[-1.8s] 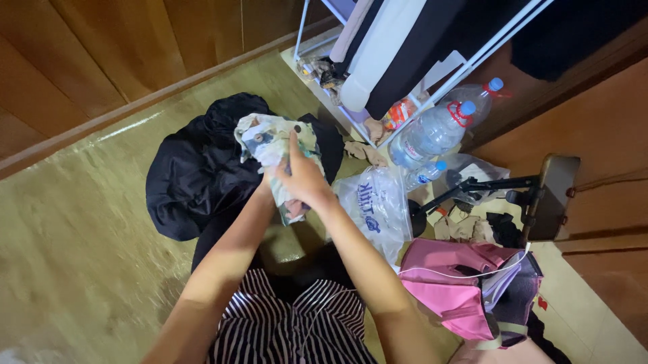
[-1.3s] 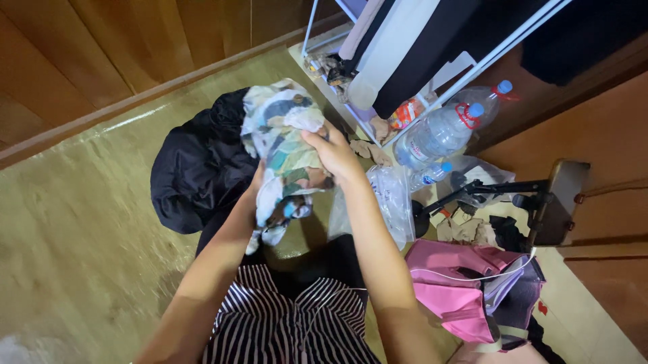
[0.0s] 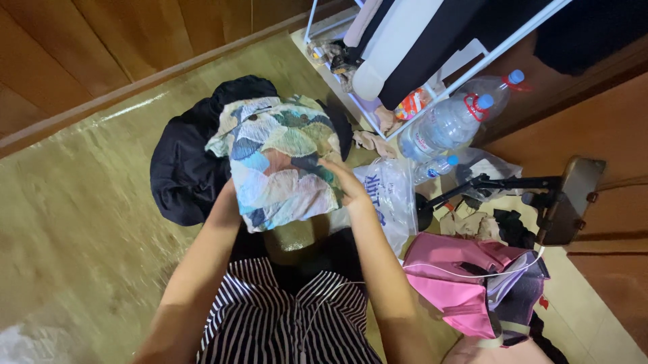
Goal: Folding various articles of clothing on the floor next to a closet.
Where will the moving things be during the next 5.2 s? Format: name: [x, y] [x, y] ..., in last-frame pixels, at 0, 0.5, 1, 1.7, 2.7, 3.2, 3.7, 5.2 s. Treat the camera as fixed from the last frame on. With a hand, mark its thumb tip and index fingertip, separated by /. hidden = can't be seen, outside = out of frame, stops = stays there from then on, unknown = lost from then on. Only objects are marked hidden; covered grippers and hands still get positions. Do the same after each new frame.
leaf-patterned multicolour garment: [280, 164] [309, 179] [317, 153] [293, 148] [312, 130] [307, 108] stops
black shorts: [187, 167] [187, 167] [187, 167] [187, 167] [187, 167] [187, 167] [205, 146] [312, 139]
left hand: [268, 154]/[278, 158] [266, 148]/[280, 155] [253, 152]/[256, 148] [262, 149]/[288, 154] [275, 161]/[276, 163] [229, 145]/[217, 127] [253, 132]/[247, 125] outside
right hand: [322, 161]/[317, 154] [330, 171]/[331, 156] [348, 150]/[344, 141] [322, 162]/[309, 164] [336, 157]/[341, 152] [294, 157]/[300, 132] [257, 151]/[268, 117] [451, 68]/[457, 57]

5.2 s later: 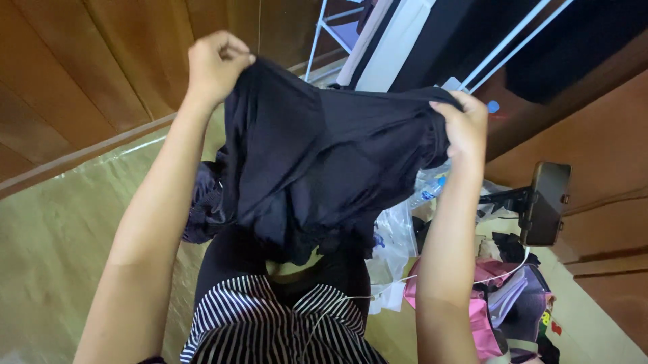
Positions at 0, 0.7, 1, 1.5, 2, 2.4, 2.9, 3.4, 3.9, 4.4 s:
black shorts: [324, 162] [328, 174] [334, 171] [306, 169] [303, 161] [303, 160] [313, 187] [321, 180] [318, 173] [325, 172]
left hand: [248, 56]/[243, 49] [302, 147]/[308, 122] [350, 174]/[348, 150] [336, 120]/[338, 120] [312, 108]/[312, 100] [291, 110]/[293, 104] [258, 169]/[256, 152] [270, 149]/[262, 151] [296, 105]/[287, 111] [344, 106]/[352, 90]
right hand: [435, 104]/[438, 95] [385, 98]/[379, 93] [367, 103]/[358, 81] [349, 162]/[347, 133] [359, 135]/[361, 137] [364, 130]/[368, 137] [378, 133]/[383, 143] [415, 128]/[417, 142] [390, 119]/[400, 136] [356, 97]/[351, 104]

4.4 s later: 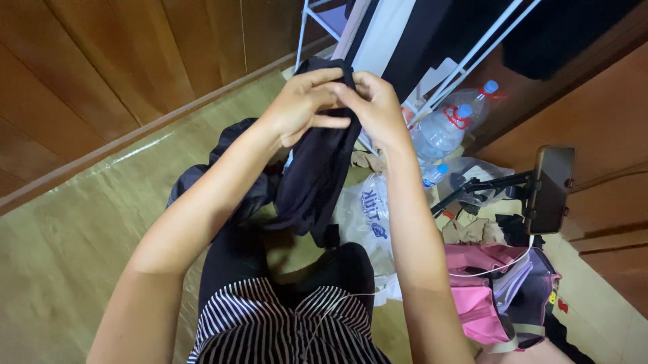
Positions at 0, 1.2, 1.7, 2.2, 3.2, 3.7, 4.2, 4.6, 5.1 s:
black shorts: [316, 162] [286, 138] [290, 157] [295, 159] [315, 215] [314, 184] [245, 178] [274, 183] [315, 195]
left hand: [332, 90]/[340, 73] [335, 34]/[342, 6] [300, 131]/[303, 122] [311, 101]/[319, 98] [308, 161]/[324, 170] [268, 132]/[281, 131] [278, 130]/[293, 140] [278, 157]/[292, 162] [295, 152]/[306, 154]
right hand: [344, 80]/[339, 88] [341, 107]/[339, 85] [358, 78]/[350, 77] [344, 121]/[324, 116] [336, 147]/[338, 134] [338, 155]/[330, 138] [237, 139]/[241, 106] [317, 150]/[315, 143] [346, 166]/[330, 164]

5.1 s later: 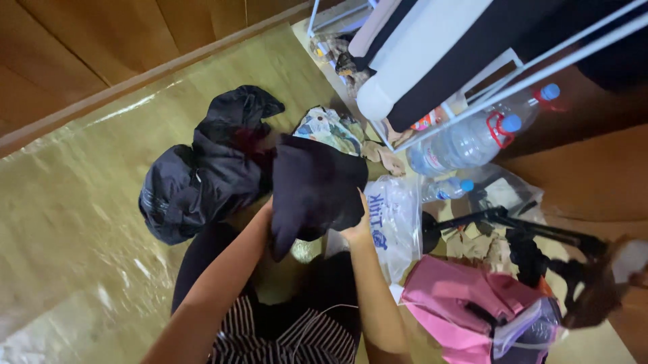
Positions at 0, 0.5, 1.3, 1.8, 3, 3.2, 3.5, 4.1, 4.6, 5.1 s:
black shorts: [316, 190] [333, 145] [329, 160] stops
dark elastic-waist trousers: [208, 170] [208, 170] [208, 170] [190, 180] [235, 185] [253, 214] [271, 205] [267, 239] [226, 201] [266, 236]
left hand: [299, 155]/[312, 155] [304, 139]/[297, 136] [192, 190]/[147, 184] [184, 171]/[170, 174] [167, 124]/[171, 113] [189, 179]/[210, 162] [203, 205]/[210, 196] [269, 225]/[264, 216] [221, 172]/[169, 177] [175, 228]/[153, 157]
right hand: [357, 180]/[338, 175] [360, 156]/[351, 157] [321, 152]/[345, 138] [218, 191]/[220, 166] [308, 179]/[300, 161] [351, 193]/[331, 179] [374, 153]/[362, 168] [342, 191]/[344, 192] [323, 197]/[315, 170] [409, 218]/[395, 183]

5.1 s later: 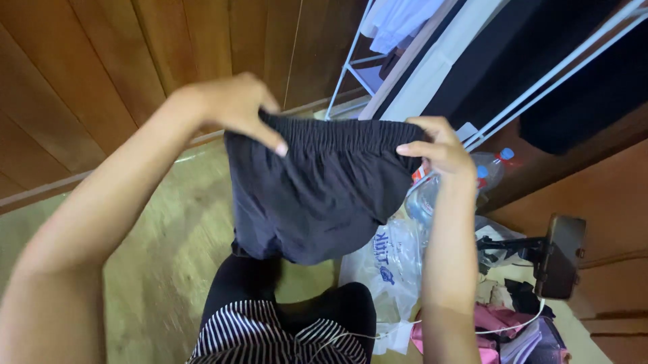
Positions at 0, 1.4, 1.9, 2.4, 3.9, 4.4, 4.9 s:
dark elastic-waist trousers: [316, 184] [328, 109] [322, 161] [335, 64] [338, 91] [317, 182] [319, 195]
right hand: [403, 151]/[393, 137] [472, 56]/[488, 38] [420, 103]/[426, 86] outside unknown

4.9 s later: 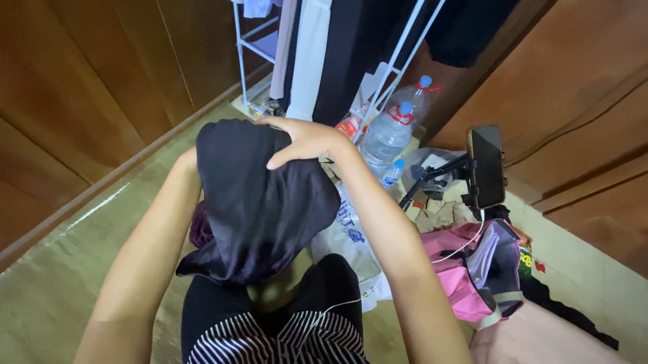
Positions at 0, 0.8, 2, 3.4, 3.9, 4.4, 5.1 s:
dark elastic-waist trousers: [261, 197] [254, 127] [204, 190] [213, 168] [227, 177] [269, 187] [300, 166]
left hand: [264, 131]/[271, 125] [202, 182]/[229, 193] [171, 177]/[195, 128] [201, 180]/[240, 174] [202, 207]/[245, 201] [238, 181]/[272, 183] [279, 152]/[271, 151]
right hand: [271, 170]/[253, 124] [249, 43]/[253, 30] [172, 168]/[193, 117] [200, 138]/[204, 128] [270, 143]/[252, 150] [309, 163]/[292, 171] [327, 165]/[317, 169]

